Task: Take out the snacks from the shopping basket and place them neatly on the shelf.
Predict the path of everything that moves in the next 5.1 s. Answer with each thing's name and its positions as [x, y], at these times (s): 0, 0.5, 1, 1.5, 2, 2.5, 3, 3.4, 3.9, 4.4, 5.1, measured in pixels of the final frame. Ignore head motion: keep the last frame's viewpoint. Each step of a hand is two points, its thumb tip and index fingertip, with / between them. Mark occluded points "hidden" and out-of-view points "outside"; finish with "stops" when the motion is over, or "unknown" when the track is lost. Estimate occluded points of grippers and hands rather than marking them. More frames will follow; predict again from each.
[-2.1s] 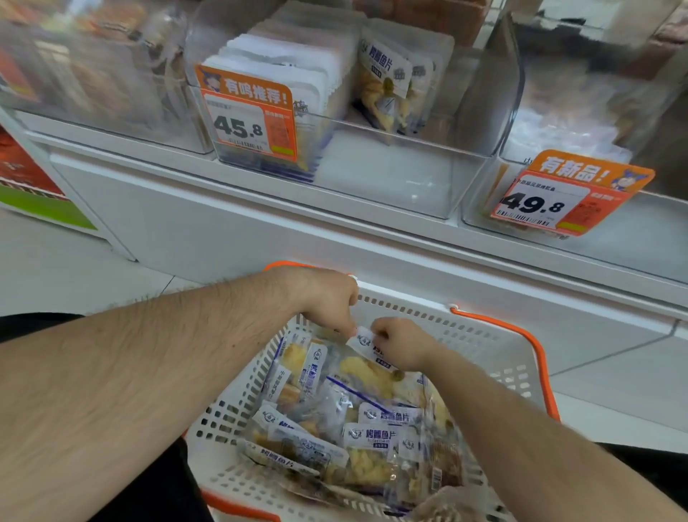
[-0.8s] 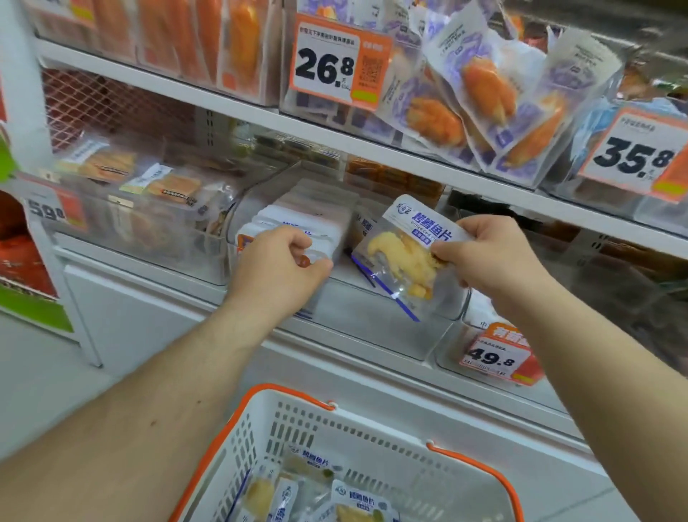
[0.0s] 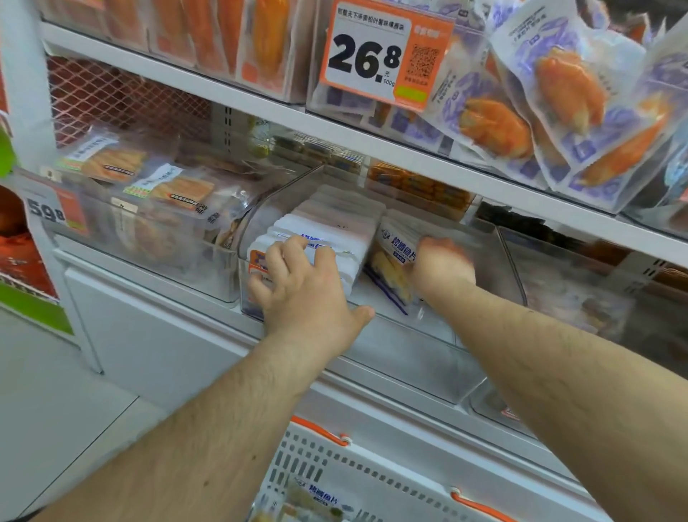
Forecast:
yellow cod fillet snack packet: outside outside outside outside outside outside outside outside outside [399, 433] [440, 278]
left hand: [374, 303]/[327, 249] [375, 301]/[330, 247] [375, 301]/[333, 249] [376, 301]/[334, 249] [409, 364]/[400, 329] outside/[368, 501] outside/[367, 512] outside/[368, 508] [380, 486]/[362, 456] [393, 403]/[400, 386] [362, 291]/[328, 248]
right hand: [413, 262]/[422, 254] [393, 278]/[418, 231] [396, 276]/[417, 229] [391, 280]/[428, 222] [436, 284]/[436, 297] [388, 511]/[388, 521] outside outside [406, 473]/[410, 484] [428, 421]/[437, 403] [465, 272]/[474, 265]

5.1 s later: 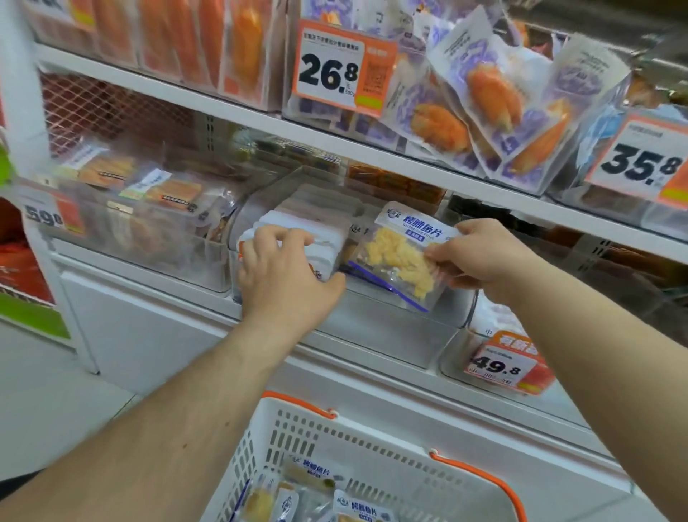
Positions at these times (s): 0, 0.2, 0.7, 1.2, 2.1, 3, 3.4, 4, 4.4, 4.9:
yellow cod fillet snack packet: [403, 256] [381, 259] [373, 259] [373, 260] [378, 263] [378, 263] [378, 263] [378, 263] [378, 263] hidden
yellow cod fillet snack packet: outside outside outside outside outside outside [342, 468] [352, 417] [366, 384] [418, 280]
left hand: [338, 271]/[307, 237] [343, 283]/[293, 237] [351, 282]/[301, 236] [354, 284]/[306, 237] [351, 476]/[350, 445] [348, 484]/[341, 454] [332, 428]/[312, 404] [338, 421]/[347, 412] [346, 391]/[362, 365] [359, 284]/[329, 272]
right hand: [426, 252]/[433, 245] [404, 260]/[415, 246] [386, 258]/[400, 253] [394, 259]/[419, 244] [367, 443]/[363, 447] outside [370, 454]/[378, 455] [357, 392]/[365, 418] [383, 376]/[392, 367] [432, 269]/[439, 266]

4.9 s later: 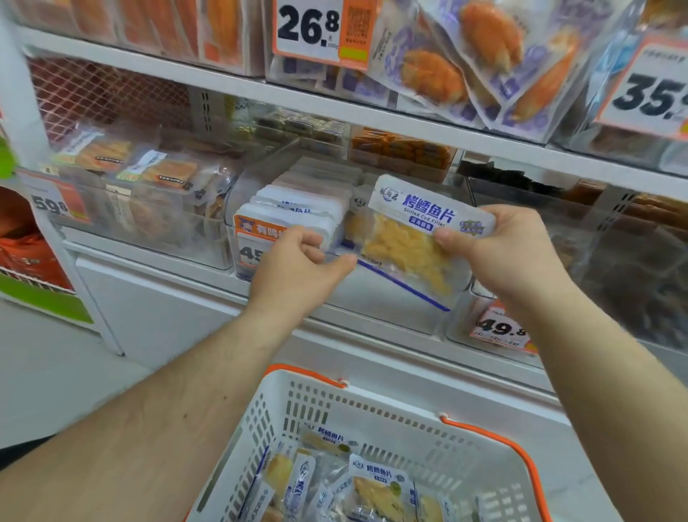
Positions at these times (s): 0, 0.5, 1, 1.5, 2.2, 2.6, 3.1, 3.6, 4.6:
yellow cod fillet snack packet: [414, 242] [376, 226] [377, 233] stops
brown squid snack packet: hidden hidden hidden hidden hidden hidden outside [377, 456] [577, 334]
left hand: [355, 251]/[325, 241] [335, 245]/[310, 272] [335, 249]/[318, 270] [339, 253]/[323, 271] [340, 417]/[336, 406] [341, 434]/[332, 425] [344, 428]/[338, 407] [376, 439]/[371, 404] [579, 336]/[575, 316]
right hand: [429, 231]/[437, 227] [401, 212]/[406, 222] [391, 226]/[403, 232] [404, 233]/[418, 236] [365, 395]/[359, 393] outside [335, 515]/[326, 521] [404, 425]/[404, 430] [596, 333]/[600, 320]

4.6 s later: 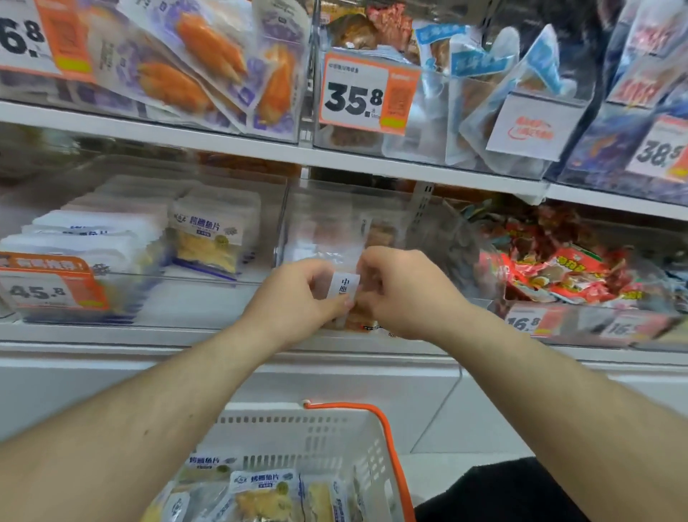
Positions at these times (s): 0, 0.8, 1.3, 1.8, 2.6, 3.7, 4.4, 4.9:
brown squid snack packet: [349, 299] [400, 246] [383, 245] [384, 242] hidden [382, 246] stops
brown squid snack packet: hidden hidden hidden hidden hidden hidden [248, 428] [231, 394]
left hand: [351, 300]/[348, 285] [347, 229]/[306, 212] [346, 227]/[309, 212] [347, 227]/[310, 212] [281, 294]/[279, 265] [213, 481]/[209, 478] [218, 501]/[232, 402] [209, 388]/[214, 373]
right hand: [360, 295]/[361, 284] [398, 236]/[397, 229] [375, 233]/[374, 227] [373, 231]/[379, 224] [309, 259]/[310, 266] outside [287, 388]/[282, 397] [306, 360]/[306, 378]

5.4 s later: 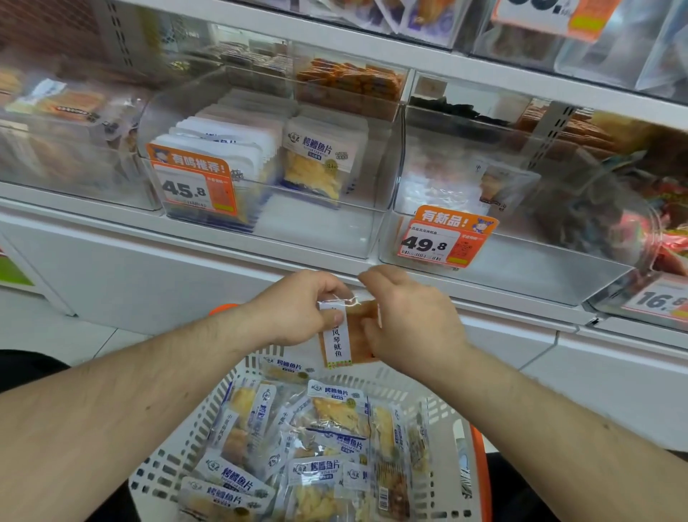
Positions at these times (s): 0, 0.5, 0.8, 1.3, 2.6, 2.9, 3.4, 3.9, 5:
brown squid snack packet: [353, 332] [422, 269] [531, 190] [513, 196] [500, 192] [501, 190] stops
yellow cod fillet snack packet: [385, 433] [385, 433] [385, 433] [385, 433] [385, 433] [385, 433] [385, 433] [383, 441] [346, 339]
left hand: [344, 314]/[353, 296] [395, 239]/[391, 220] [447, 180]/[439, 169] [443, 167]/[423, 147] [445, 168]/[425, 145] [442, 184]/[430, 153] [332, 291]/[341, 264] [309, 370]/[294, 369] [314, 351]/[295, 341]
right hand: [364, 309]/[357, 277] [437, 260]/[443, 259] [560, 181]/[558, 170] [535, 194]/[539, 188] [507, 183]/[511, 160] [489, 170]/[487, 172] [363, 269]/[358, 272] [352, 411]/[352, 410] [364, 335]/[353, 333]

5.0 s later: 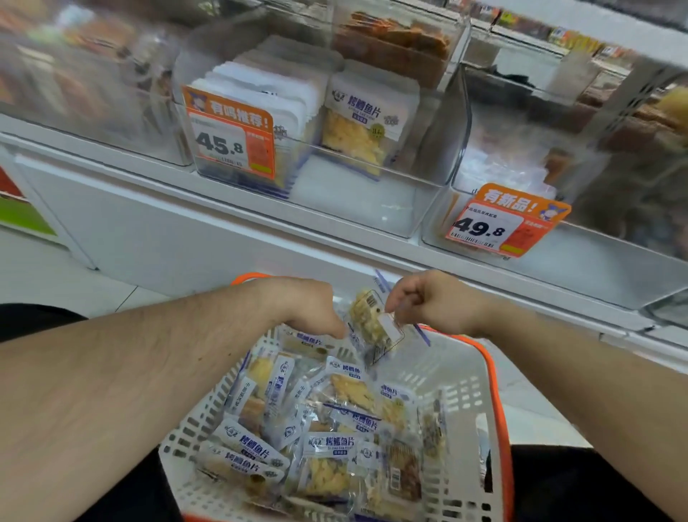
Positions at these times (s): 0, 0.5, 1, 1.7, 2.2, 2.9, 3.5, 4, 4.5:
yellow cod fillet snack packet: [378, 321] [384, 281] [363, 249] [363, 254] [379, 52] [346, 130] [347, 127] [353, 128] [353, 128]
left hand: [347, 332]/[326, 319] [374, 300]/[381, 288] [345, 219]/[363, 232] [337, 260]/[357, 233] [312, 149]/[303, 136] [324, 162]/[320, 151] [334, 172]/[329, 161] [332, 262]/[336, 254] [347, 338]/[348, 334]
right hand: [400, 319]/[390, 317] [415, 286]/[413, 273] [414, 269]/[409, 278] [395, 269]/[413, 217] [438, 61]/[449, 48] [374, 129]/[385, 118] [372, 115]/[391, 93] [349, 219]/[351, 224] [355, 393]/[365, 389]

